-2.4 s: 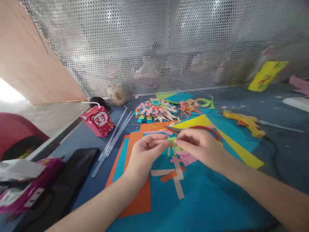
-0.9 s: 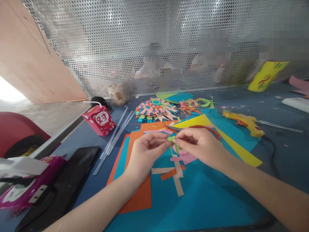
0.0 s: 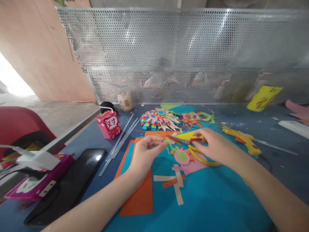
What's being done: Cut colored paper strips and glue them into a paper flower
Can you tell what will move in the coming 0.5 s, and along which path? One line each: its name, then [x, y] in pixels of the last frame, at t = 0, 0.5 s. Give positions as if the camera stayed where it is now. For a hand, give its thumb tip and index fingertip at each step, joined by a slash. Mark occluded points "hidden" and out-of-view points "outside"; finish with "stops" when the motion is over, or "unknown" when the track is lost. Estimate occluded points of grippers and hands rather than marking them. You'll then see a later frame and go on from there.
light green paper strip piece: [168, 142] [162, 138]
left hand: [169, 144]/[164, 142] [160, 135]/[158, 136]

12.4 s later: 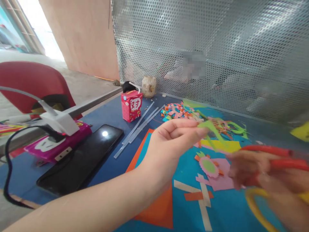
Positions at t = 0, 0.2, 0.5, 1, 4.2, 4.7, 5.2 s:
light green paper strip piece: [209, 127] [217, 143] [216, 151] [220, 159] [222, 136] [223, 137] [218, 163]
scissors with red and yellow handles: hidden hidden [285, 150] [272, 156] hidden hidden [247, 148]
left hand: [205, 129]/[197, 128] [212, 141]/[203, 140] [218, 149]/[207, 147] [223, 148]/[219, 148] [207, 136]/[209, 135] [208, 136]/[211, 134] [214, 160]/[219, 158]

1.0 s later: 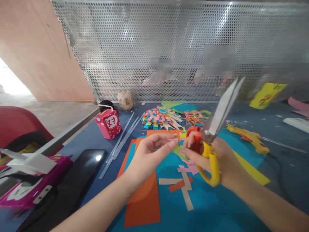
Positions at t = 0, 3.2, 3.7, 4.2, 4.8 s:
light green paper strip piece: [180, 150] [172, 133] [173, 133] [184, 153] [185, 158]
scissors with red and yellow handles: [209, 136] hidden hidden [202, 134] [200, 144]
left hand: [177, 141]/[178, 141] [164, 135]/[163, 135] [165, 135]/[164, 134] [177, 151]/[179, 149] [182, 159]/[181, 158]

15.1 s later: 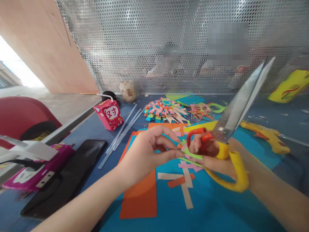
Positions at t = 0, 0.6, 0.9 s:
scissors with red and yellow handles: [223, 133] [211, 132] [209, 135]
right hand: [191, 160]/[197, 151] [187, 155]/[192, 150] [188, 159]/[191, 150]

